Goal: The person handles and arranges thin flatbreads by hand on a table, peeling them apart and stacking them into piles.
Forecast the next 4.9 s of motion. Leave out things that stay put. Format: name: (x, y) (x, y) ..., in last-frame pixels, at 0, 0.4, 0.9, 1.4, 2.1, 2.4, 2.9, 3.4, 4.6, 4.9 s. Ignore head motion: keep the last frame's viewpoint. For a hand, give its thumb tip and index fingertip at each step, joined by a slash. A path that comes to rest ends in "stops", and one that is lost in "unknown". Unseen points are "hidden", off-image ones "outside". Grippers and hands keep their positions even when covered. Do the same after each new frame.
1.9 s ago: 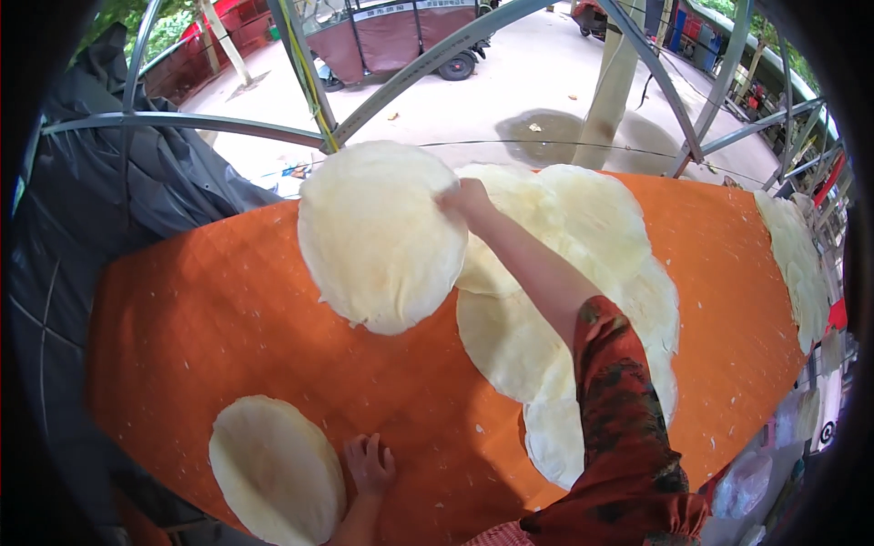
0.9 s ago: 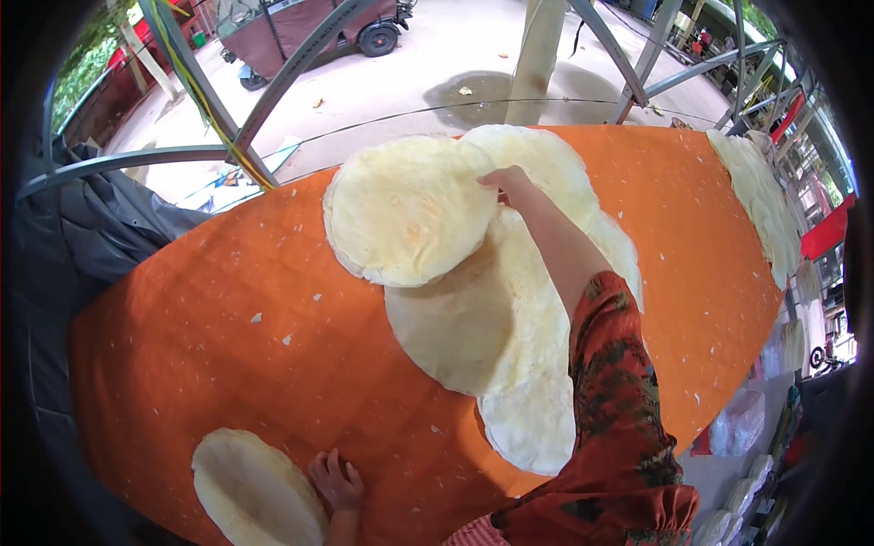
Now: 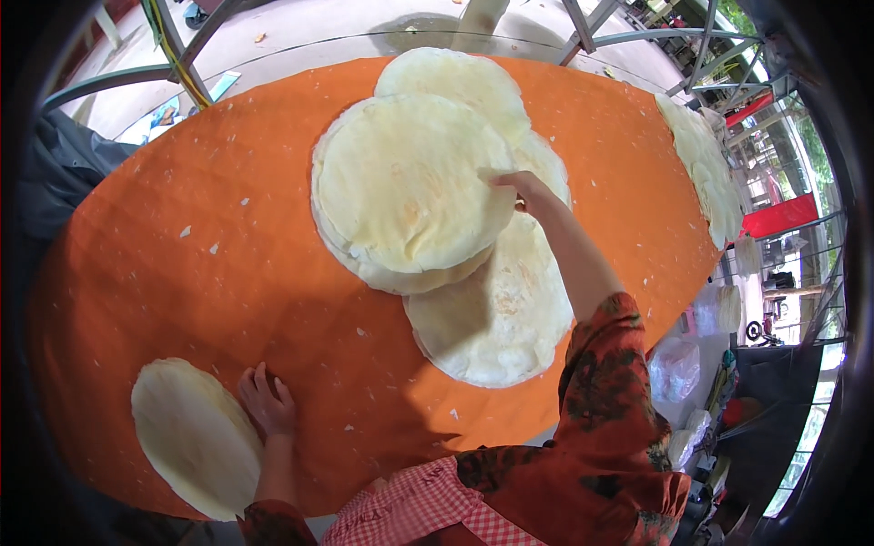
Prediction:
bunch of thin round flatbreads: (414, 184) (462, 173) (500, 262) (522, 203) (484, 349) (484, 349) (489, 339) (502, 299) (482, 323) (481, 317)
left hand: (275, 381)/(262, 366) (274, 378)/(261, 362) (272, 376)/(259, 360) (271, 368)/(259, 354) (393, 431)/(386, 416) (418, 422)/(411, 402) (441, 417)/(437, 391) (437, 406)/(423, 390) (429, 377)/(423, 364) (440, 371)/(427, 359)
right hand: (494, 179)/(494, 178) (543, 156)/(537, 149) (570, 275)/(565, 265) (607, 164)/(600, 142) (477, 430)/(475, 427) (483, 441)/(492, 436) (492, 411)/(492, 397) (537, 369)/(524, 364) (473, 391)/(472, 379) (465, 400)/(467, 370)

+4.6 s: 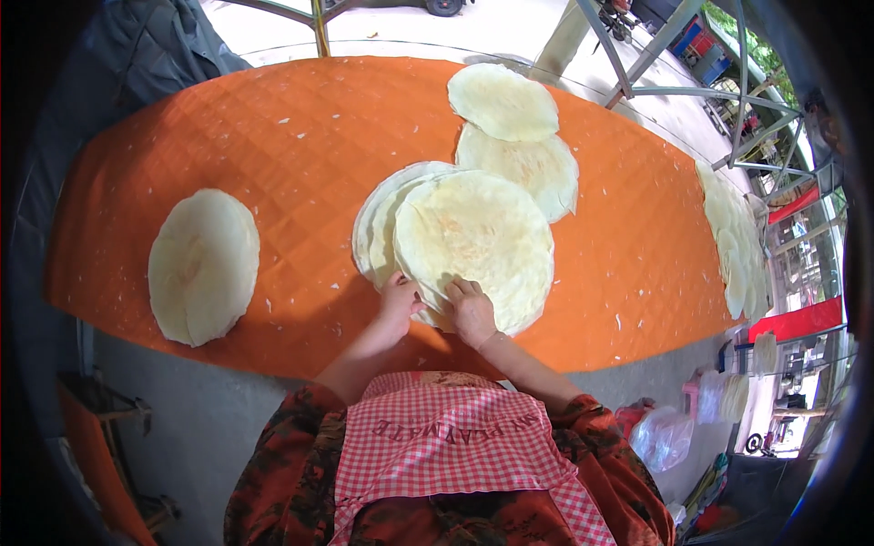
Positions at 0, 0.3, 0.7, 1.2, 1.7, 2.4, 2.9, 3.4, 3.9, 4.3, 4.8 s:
bunch of thin round flatbreads: (474, 246) (475, 245) (515, 195) (604, 95) (477, 235) (489, 182) (476, 240) (479, 239) (481, 252) (475, 247) (537, 121)
left hand: (417, 283)/(416, 273) (427, 281)/(421, 270) (427, 286)/(423, 278) (427, 290)/(423, 279) (430, 290)/(428, 284) (389, 267)/(388, 263) (405, 269)/(402, 260) (431, 304)/(436, 296) (433, 306)/(427, 296) (436, 302)/(430, 296) (436, 301)/(435, 292)
right hand: (449, 303)/(451, 291) (439, 305)/(449, 279) (553, 185)/(550, 184) (646, 81)/(643, 77) (489, 302)/(486, 298) (540, 231)/(539, 224) (474, 305)/(476, 294) (472, 300)/(471, 285) (472, 323)/(472, 301) (462, 312)/(470, 294) (580, 187)/(579, 184)

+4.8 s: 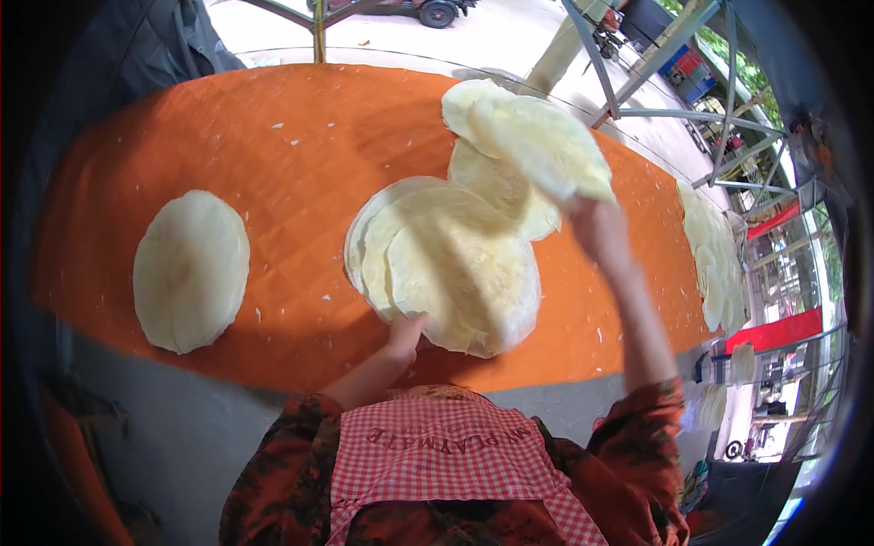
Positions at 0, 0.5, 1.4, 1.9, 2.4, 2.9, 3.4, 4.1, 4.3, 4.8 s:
bunch of thin round flatbreads: (538, 146) (471, 265) (466, 247) (437, 280) (447, 283) (460, 269) (188, 256) (200, 271) stops
left hand: (427, 315)/(426, 306) (431, 317)/(428, 309) (393, 282)/(406, 274) (381, 299)/(373, 294) (396, 312)/(395, 300) (385, 281)/(377, 254) (144, 308)/(138, 290) (153, 321)/(152, 319) stops
right hand: (576, 212)/(575, 209) (464, 327)/(463, 314) (547, 260)/(536, 243) (513, 288)/(504, 284) (513, 307)/(514, 295) (528, 290)/(538, 262) (244, 226)/(245, 198) (248, 219)/(260, 217) (252, 254)/(268, 239) (251, 257)/(269, 232)

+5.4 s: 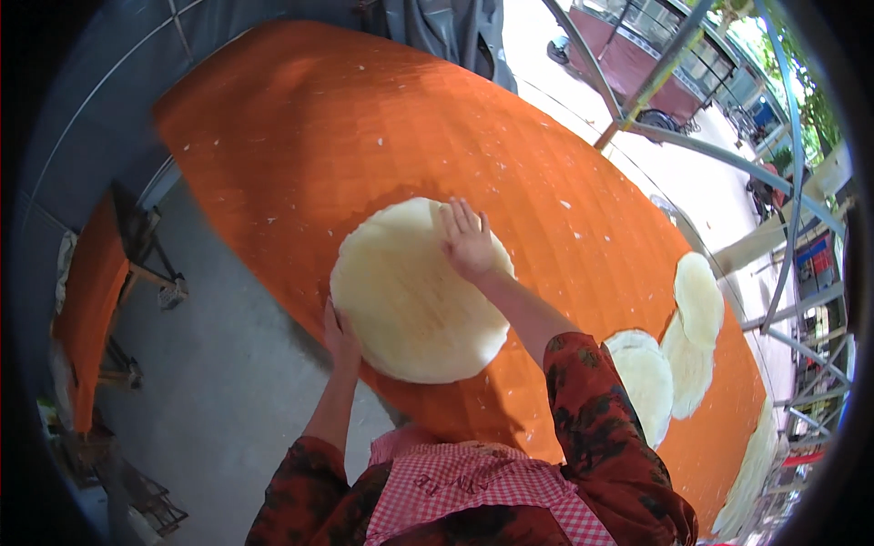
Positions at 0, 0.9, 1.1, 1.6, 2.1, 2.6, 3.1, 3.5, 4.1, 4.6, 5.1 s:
bunch of thin round flatbreads: (640, 381) (640, 381) (640, 381) (640, 381) (640, 381) (640, 381) (640, 381) (640, 381) (640, 381) (661, 431) (652, 424)
left hand: (342, 310)/(329, 298) (342, 311)/(331, 297) (340, 316)/(321, 296) (381, 284)/(378, 252) (429, 246)/(421, 213) (346, 203)/(339, 194) (312, 245)/(316, 240) (509, 404)/(512, 402) (565, 416)/(560, 404) (586, 427)/(583, 426) (585, 433)/(585, 420)
right hand: (445, 241)/(447, 208) (459, 234)/(470, 208) (500, 233)/(513, 207) (470, 337)/(486, 305) (461, 319)/(488, 288) (521, 301)/(529, 292) (495, 309)/(512, 300) (577, 450)/(596, 437) (573, 453)/(593, 431) (592, 454)/(596, 441) (599, 447)/(602, 436)

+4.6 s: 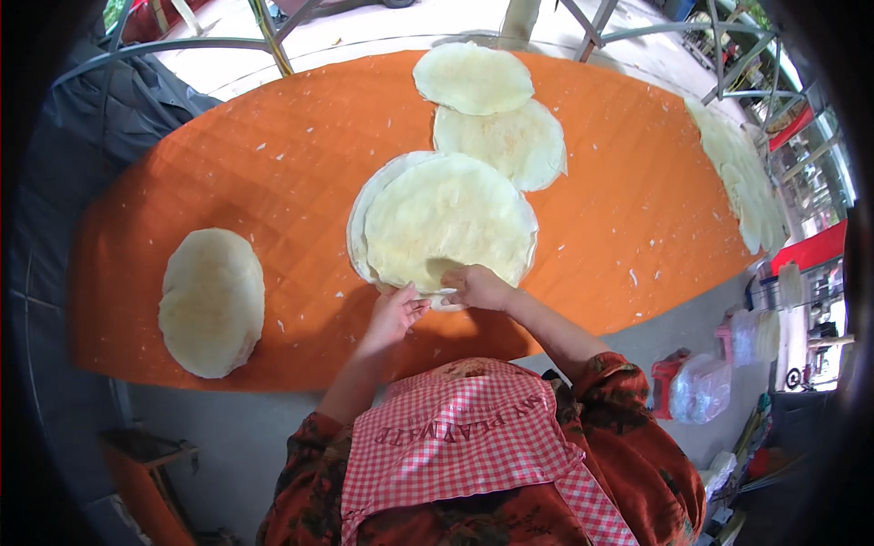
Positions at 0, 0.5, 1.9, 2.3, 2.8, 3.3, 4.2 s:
bunch of thin round flatbreads: (445, 227) (446, 225) (421, 198) (438, 218) (429, 224) (439, 200) (426, 219)
left hand: (411, 284)/(414, 285) (423, 289)/(421, 277) (366, 276)/(360, 268) (374, 272)/(367, 262) (389, 273)/(399, 268) (402, 286)/(394, 273) (388, 280)/(400, 269)
right hand: (450, 302)/(448, 285) (462, 288)/(458, 274) (489, 180)/(482, 177) (462, 279)/(454, 272) (440, 296)/(434, 271) (472, 174)/(480, 176) (445, 289)/(443, 270)

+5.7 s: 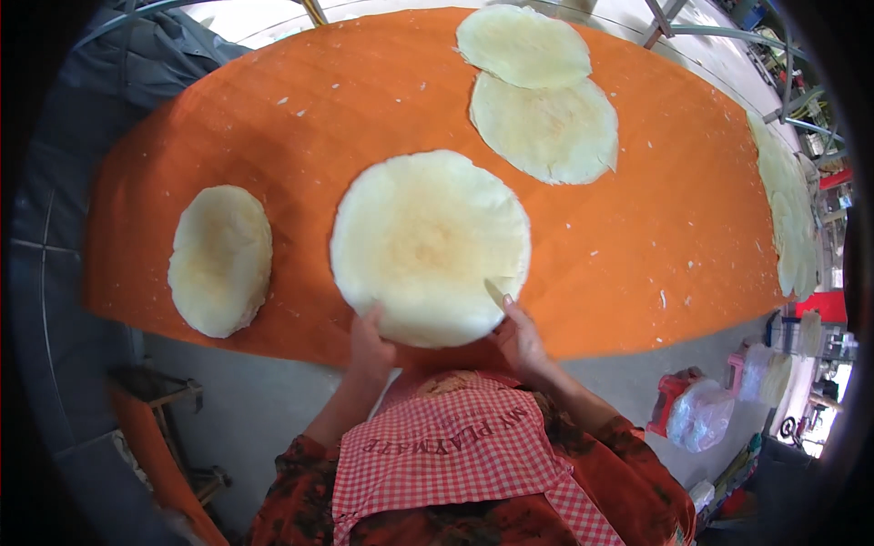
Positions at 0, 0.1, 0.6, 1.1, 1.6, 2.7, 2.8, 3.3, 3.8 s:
bunch of thin round flatbreads: (430, 248) (440, 252) (443, 248) (223, 240) (218, 266) (216, 257) stops
thin round flatbread: (523, 46) (523, 46) (523, 46) (523, 46) (523, 46) (523, 46) (521, 45) (532, 86) (537, 117)
left hand: (394, 319)/(391, 296) (384, 321)/(394, 310) (376, 266)/(372, 258) (189, 283)/(181, 258) (207, 316)/(202, 310) (398, 220)/(385, 196) (393, 222)/(380, 198) (387, 226)/(375, 203) (384, 223)/(374, 201)
right hand: (506, 300)/(493, 296) (497, 296)/(498, 283) (509, 281)/(525, 259) (305, 226)/(310, 183) (266, 240)/(278, 216) (494, 107)/(500, 92) (494, 90)/(499, 69) (550, 132)/(549, 112) (593, 184)/(588, 193)

